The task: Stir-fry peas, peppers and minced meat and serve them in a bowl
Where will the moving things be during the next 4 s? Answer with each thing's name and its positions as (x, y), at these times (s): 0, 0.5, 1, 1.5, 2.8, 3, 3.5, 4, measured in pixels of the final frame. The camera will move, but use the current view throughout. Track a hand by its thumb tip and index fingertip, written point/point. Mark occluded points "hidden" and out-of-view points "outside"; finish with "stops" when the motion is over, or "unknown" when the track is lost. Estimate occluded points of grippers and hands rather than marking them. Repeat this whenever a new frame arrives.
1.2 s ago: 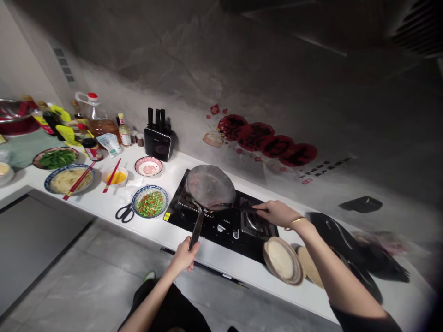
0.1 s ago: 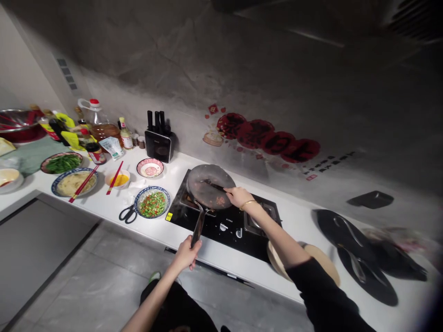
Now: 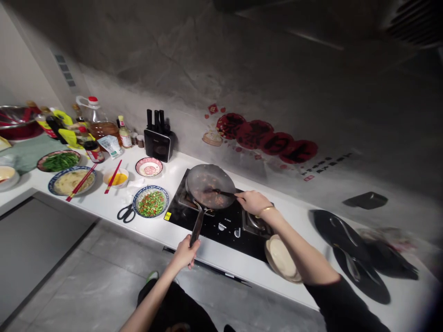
black spatula: (226, 194) (233, 192) (225, 189) (227, 200) (229, 200) (228, 185) (225, 185) (233, 202)
right hand: (239, 198)/(233, 197) (246, 198)/(243, 196) (233, 196)/(229, 192) (239, 203)/(234, 200) (242, 203)/(236, 200) (234, 193)/(231, 189) (231, 193)/(228, 188) (246, 203)/(240, 200)

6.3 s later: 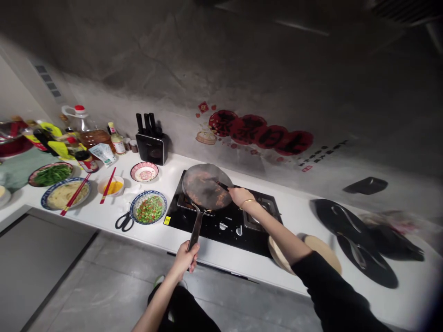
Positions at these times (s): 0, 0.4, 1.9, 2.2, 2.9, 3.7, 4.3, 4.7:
black spatula: (223, 186) (235, 192) (215, 181) (243, 198) (233, 196) (231, 189) (230, 198) (222, 185)
right hand: (232, 192)/(229, 191) (247, 194)/(245, 195) (221, 186)/(218, 184) (251, 196)/(251, 199) (248, 199)/(242, 200) (245, 189)/(242, 191) (243, 199)/(237, 199) (231, 192)/(228, 191)

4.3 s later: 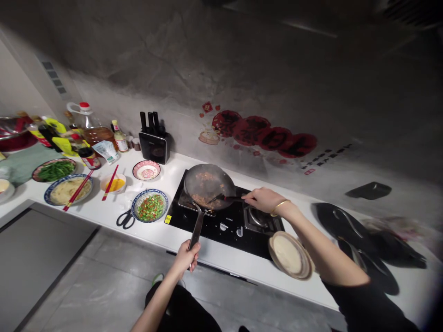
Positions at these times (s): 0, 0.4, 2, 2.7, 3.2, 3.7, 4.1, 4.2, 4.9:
black spatula: (233, 198) (224, 185) (159, 165) (222, 207) (234, 217) (229, 214) (229, 211) (229, 211) (151, 155)
white and light-blue seasoning bag: (107, 151) (107, 151) hidden (167, 136) (200, 152) (204, 148) (205, 153) (203, 154) (117, 139)
right hand: (245, 200)/(239, 200) (233, 192)/(230, 191) (129, 183)/(133, 188) (178, 228)/(181, 232) (193, 245)/(193, 246) (195, 242)/(194, 243) (195, 240)/(194, 242) (196, 240)/(195, 242) (130, 181)/(135, 185)

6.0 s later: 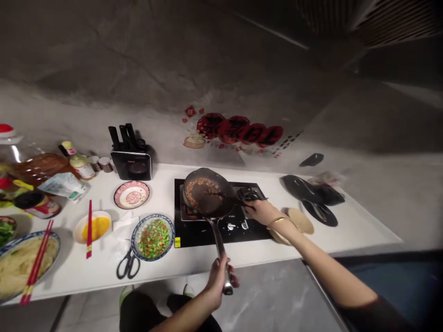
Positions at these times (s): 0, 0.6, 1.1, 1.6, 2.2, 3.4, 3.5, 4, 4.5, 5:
black spatula: (232, 199) (222, 203) (231, 195) (242, 202) (241, 214) (248, 211) (245, 213) (230, 203) (237, 211) (193, 246)
left hand: (224, 249)/(228, 260) (227, 253)/(230, 262) (226, 253)/(229, 262) (226, 253)/(230, 262) (226, 254)/(229, 262) (226, 253)/(229, 262) (226, 253)/(229, 263) (226, 253)/(229, 262) (152, 264)/(147, 262) (139, 248)/(139, 247)
right hand: (247, 206)/(243, 203) (239, 208)/(231, 203) (243, 204)/(238, 199) (256, 204)/(250, 201) (256, 213)/(248, 210) (265, 211)/(256, 208) (262, 214)/(253, 211) (244, 206)/(236, 202) (261, 236)/(253, 229) (217, 286)/(218, 298)

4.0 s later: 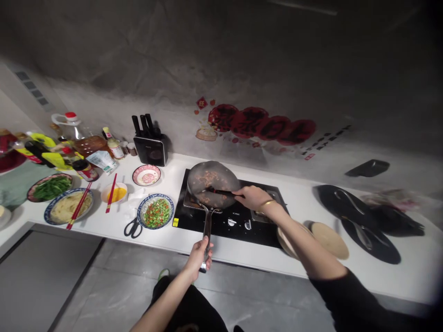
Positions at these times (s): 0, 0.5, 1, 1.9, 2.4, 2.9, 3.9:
black spatula: (223, 192) (227, 200) (178, 219) (192, 203) (224, 188) (228, 178) (233, 188)
blue-and-white patterned bowl: (156, 212) (156, 212) (156, 212) (158, 193) (203, 165) (206, 161) (210, 155)
left hand: (208, 235)/(212, 246) (149, 230)/(147, 228) (143, 217)/(144, 217) (143, 193)/(144, 197) (197, 156)/(196, 155) unknown
right hand: (235, 196)/(231, 192) (244, 227)/(242, 221) (185, 253)/(187, 265) (211, 237)/(213, 220) (237, 211)/(235, 198) (235, 211)/(236, 198) (241, 227)/(241, 213)

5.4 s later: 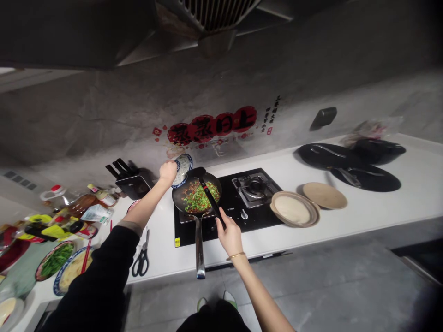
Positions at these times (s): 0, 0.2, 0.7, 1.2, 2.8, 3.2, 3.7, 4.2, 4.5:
black spatula: (207, 192) (202, 194) (209, 204) (204, 202) (214, 204) (195, 190) (200, 193) (219, 185) (196, 187)
blue-and-white patterned bowl: (181, 170) (182, 169) (176, 167) (175, 172) hidden (150, 240) stops
left hand: (171, 168)/(172, 166) (173, 166)/(174, 166) (161, 168)/(161, 167) (160, 172)/(160, 171) unknown
right hand: (219, 218)/(219, 207) (212, 218)/(212, 209) (219, 218)/(219, 224) (218, 221)/(210, 221) (223, 199)/(222, 200) (204, 192)/(204, 191) (211, 195)/(211, 192) (229, 178)/(227, 179) (205, 189)/(204, 187)

